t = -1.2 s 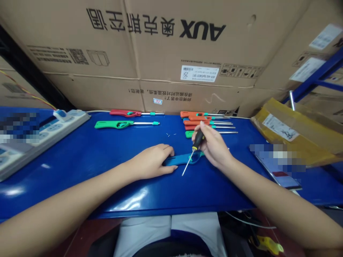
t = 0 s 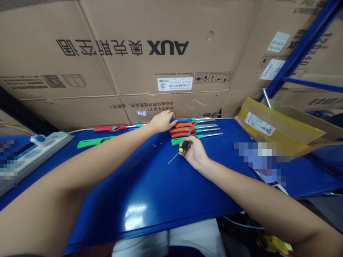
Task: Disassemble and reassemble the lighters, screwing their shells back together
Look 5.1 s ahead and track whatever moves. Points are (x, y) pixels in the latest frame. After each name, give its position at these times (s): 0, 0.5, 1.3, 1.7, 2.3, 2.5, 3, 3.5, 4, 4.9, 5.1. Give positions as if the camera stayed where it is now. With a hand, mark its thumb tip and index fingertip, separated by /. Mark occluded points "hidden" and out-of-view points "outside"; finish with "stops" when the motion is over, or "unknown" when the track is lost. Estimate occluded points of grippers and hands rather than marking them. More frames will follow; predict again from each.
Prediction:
black and yellow screwdriver: (181, 151) (176, 151) (167, 151) (167, 147) (165, 155) stops
green utility lighter body: (96, 142) (96, 142) (104, 145) (101, 165) (128, 176) (130, 177) (156, 177) (156, 173) (157, 175) (160, 179) (160, 179)
metal lighter nozzle tube with wires: hidden hidden (132, 142) (130, 169) (168, 176) (171, 176) hidden hidden hidden hidden hidden
left hand: (176, 123)/(175, 117) (144, 131)/(143, 129) (117, 146)/(120, 144) (113, 170)/(118, 170) (121, 188)/(140, 162) (120, 181)/(130, 170) (153, 185)/(159, 170) (155, 185)/(159, 160) (156, 179)/(157, 165) (150, 162)/(156, 161) (149, 162)/(155, 160)

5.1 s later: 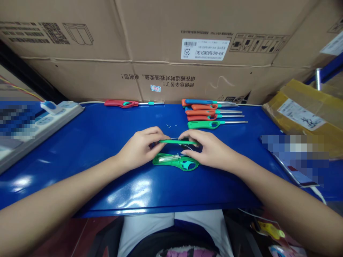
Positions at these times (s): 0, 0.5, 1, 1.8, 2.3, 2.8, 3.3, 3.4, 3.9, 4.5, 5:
green utility lighter body: (176, 162) (176, 162) (176, 162) (178, 162) (178, 162) (177, 158) (176, 149) stops
green lighter shell half: (178, 142) (176, 138) (173, 133) (177, 179) (177, 179) (177, 179) (177, 179) (177, 179) (177, 177) (175, 173) (175, 173)
teal lighter trigger: (186, 164) (186, 164) (186, 164) (185, 163) (186, 165) (185, 160) (183, 150) (182, 150) (184, 149) (185, 161) (185, 161)
clear lighter fuel tank: (168, 158) (168, 158) (168, 158) (168, 154) (166, 156) (166, 154) (165, 147) (165, 147) (168, 145) stops
left hand: (165, 142)/(172, 141) (166, 137)/(167, 138) (152, 137)/(154, 133) (173, 158)/(173, 154) (169, 159)/(170, 151) (167, 160)/(166, 153) (167, 152)/(167, 145) (168, 153)/(168, 143) (170, 183)/(163, 174) (168, 150)/(168, 143) (169, 150)/(168, 145)
right hand: (183, 151)/(179, 141) (184, 144)/(186, 143) (192, 138)/(194, 141) (183, 153)/(186, 156) (186, 155)/(186, 154) (198, 145)/(200, 148) (193, 152)/(194, 154) (192, 153)/(193, 155) (189, 149)/(187, 147) (190, 158)/(187, 155) (190, 148)/(188, 150)

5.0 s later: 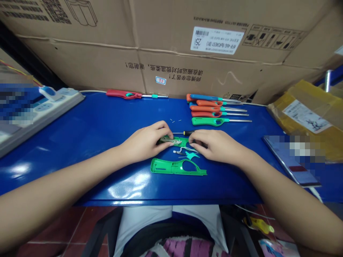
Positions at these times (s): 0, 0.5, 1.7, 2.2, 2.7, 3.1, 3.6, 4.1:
metal lighter nozzle tube with wires: hidden hidden (211, 162) (214, 162) (212, 167) (210, 174) (210, 169) (209, 167)
clear lighter fuel tank: (171, 141) (166, 146) (173, 146) hidden hidden hidden hidden hidden
left hand: (173, 144)/(172, 139) (171, 152)/(170, 145) (169, 167)/(168, 157) (172, 169)/(175, 154) (177, 159)/(179, 158) (178, 162)/(182, 160) stops
right hand: (193, 144)/(192, 145) (199, 137)/(194, 137) (218, 164)/(215, 163) (222, 164)/(218, 162) (221, 171)/(215, 166) (217, 178)/(212, 174) (219, 174)/(211, 170) (219, 170)/(208, 167)

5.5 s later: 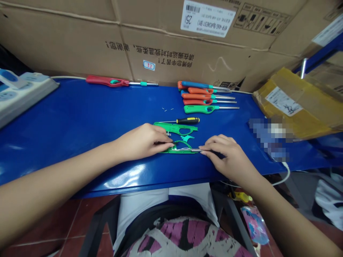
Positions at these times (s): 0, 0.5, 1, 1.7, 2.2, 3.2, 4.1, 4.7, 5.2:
right hand: (203, 151)/(200, 152) (206, 151)/(203, 153) (204, 149)/(200, 150) (205, 149)/(202, 152) (196, 149)/(191, 148) (189, 151)/(190, 151) (193, 150)/(193, 152) (202, 153)/(195, 147) (206, 150)/(202, 149)

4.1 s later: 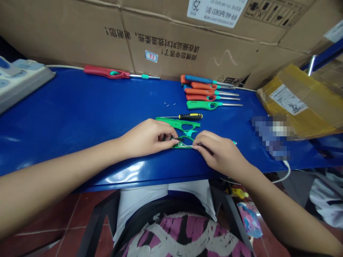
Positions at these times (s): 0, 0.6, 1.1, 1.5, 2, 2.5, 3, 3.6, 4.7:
metal lighter nozzle tube with wires: (203, 146) (205, 145) (206, 145) (204, 146) (205, 147) (207, 148) (211, 149) stops
teal lighter trigger: (189, 133) (189, 133) (189, 133) (189, 133) (189, 133) (189, 133) (189, 133) (190, 133) (197, 130)
right hand: (196, 147)/(195, 149) (205, 150)/(197, 144) (208, 147)/(204, 146) (208, 148)/(201, 148) (209, 149)/(203, 149) (196, 153)/(193, 152) (203, 155)/(194, 155) (197, 136)/(191, 130) (195, 133)/(193, 127)

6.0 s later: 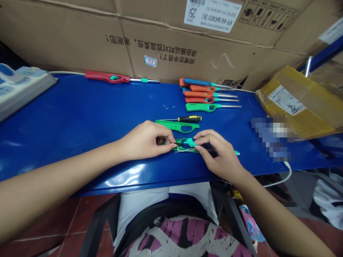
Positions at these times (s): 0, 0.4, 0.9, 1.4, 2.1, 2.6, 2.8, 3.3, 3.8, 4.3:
left hand: (175, 146)/(174, 148) (175, 145)/(174, 146) (175, 146)/(174, 147) (176, 145)/(175, 145) (178, 145)/(176, 147) (178, 145)/(179, 147) (178, 145)/(179, 146) stops
right hand: (197, 146)/(197, 147) (197, 149)/(197, 151) (196, 151)/(196, 152) (195, 149)/(193, 151) (193, 148)/(192, 152) (194, 148)/(193, 153) (193, 147)/(192, 151) stops

